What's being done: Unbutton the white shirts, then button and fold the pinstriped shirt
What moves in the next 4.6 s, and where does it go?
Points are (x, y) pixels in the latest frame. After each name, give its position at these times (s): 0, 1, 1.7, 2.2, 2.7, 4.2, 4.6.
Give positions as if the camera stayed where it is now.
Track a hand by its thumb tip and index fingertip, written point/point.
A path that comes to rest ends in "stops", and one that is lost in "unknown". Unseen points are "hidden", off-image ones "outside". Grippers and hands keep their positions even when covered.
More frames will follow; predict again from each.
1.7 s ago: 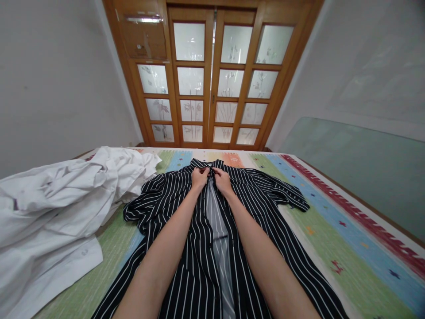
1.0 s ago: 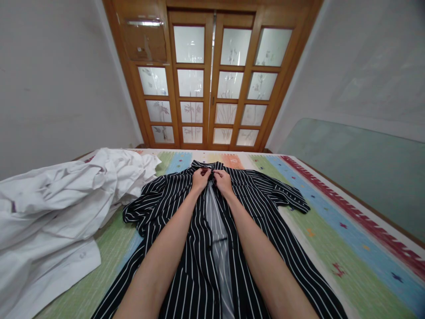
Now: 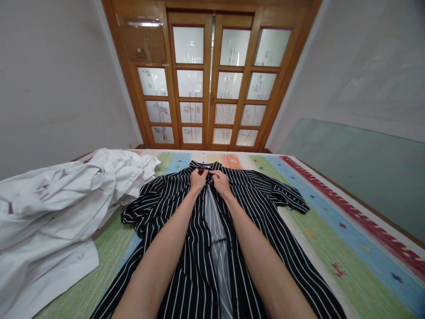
left hand: (207, 171)/(206, 170) (206, 172)/(207, 170) (210, 176)/(207, 171) (207, 176)/(208, 172) (206, 172)/(206, 171) (202, 187)/(203, 185) (202, 188)/(204, 188)
right hand: (214, 176)/(207, 172) (213, 177)/(206, 174) (213, 179)/(208, 175) (212, 178)/(207, 174) (212, 178)/(207, 172) (209, 183)/(209, 183) (211, 185)/(209, 186)

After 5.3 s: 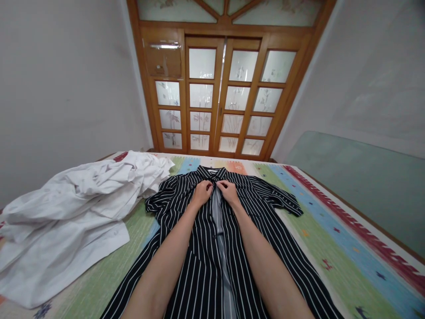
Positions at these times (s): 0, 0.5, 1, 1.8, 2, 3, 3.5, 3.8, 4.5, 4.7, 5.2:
left hand: (211, 186)/(213, 187) (214, 186)/(215, 187) (214, 188)/(213, 188) (214, 187)/(213, 188) (213, 188)/(212, 188) (211, 187)/(210, 185) (208, 189)/(212, 188) (207, 190)/(212, 190) (210, 200)/(213, 201) stops
right hand: (218, 183)/(216, 184) (216, 185)/(214, 187) (217, 188)/(214, 186) (216, 188)/(214, 187) (215, 188)/(214, 187) (217, 186)/(215, 188) (221, 189)/(216, 190) (219, 191)/(215, 190) (219, 199)/(221, 201) (221, 197)/(220, 200) (221, 190)/(221, 194)

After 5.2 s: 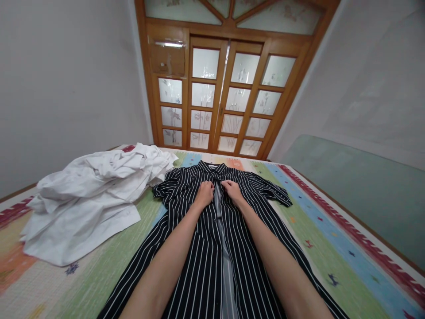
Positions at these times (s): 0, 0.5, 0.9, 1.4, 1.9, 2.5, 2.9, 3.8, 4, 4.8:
right hand: (222, 181)/(221, 185) (215, 186)/(215, 190) (215, 184)/(214, 188) (216, 183)/(214, 187) (216, 185)/(213, 186) (214, 187)/(213, 187) (215, 188)/(213, 187) (214, 187)/(213, 187) stops

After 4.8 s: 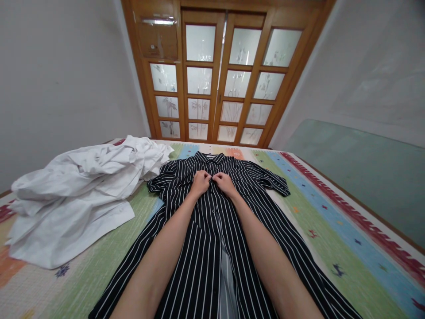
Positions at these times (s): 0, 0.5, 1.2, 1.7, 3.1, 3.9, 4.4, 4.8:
left hand: (209, 177)/(210, 180) (205, 180)/(208, 180) (210, 194)/(212, 193) (211, 192)/(212, 194) stops
right hand: (214, 177)/(212, 179) (212, 183)/(209, 181) (213, 197)/(216, 195) (218, 189)/(218, 193) (224, 188)/(223, 185) (221, 190)/(220, 189) (220, 191)/(218, 192) (219, 190)/(218, 193)

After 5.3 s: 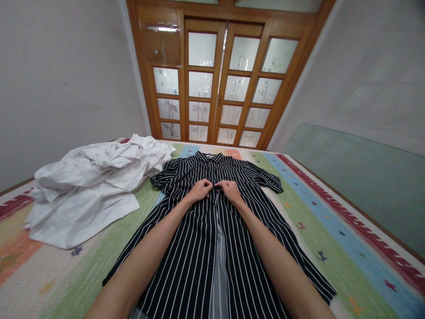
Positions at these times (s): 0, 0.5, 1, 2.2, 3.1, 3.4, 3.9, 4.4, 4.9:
left hand: (212, 187)/(213, 188) (212, 187)/(213, 187) (214, 186)/(212, 188) (212, 186)/(212, 189) (210, 188)/(211, 190) (210, 188)/(211, 190) (209, 190)/(211, 193) (213, 210)/(215, 209) (213, 208)/(215, 208)
right hand: (219, 184)/(214, 188) (215, 188)/(214, 188) (214, 188)/(213, 189) (215, 189)/(214, 189) (214, 190)/(213, 189) (215, 187)/(214, 189) (219, 190)/(216, 189) (218, 209)/(223, 212) (219, 205)/(217, 207)

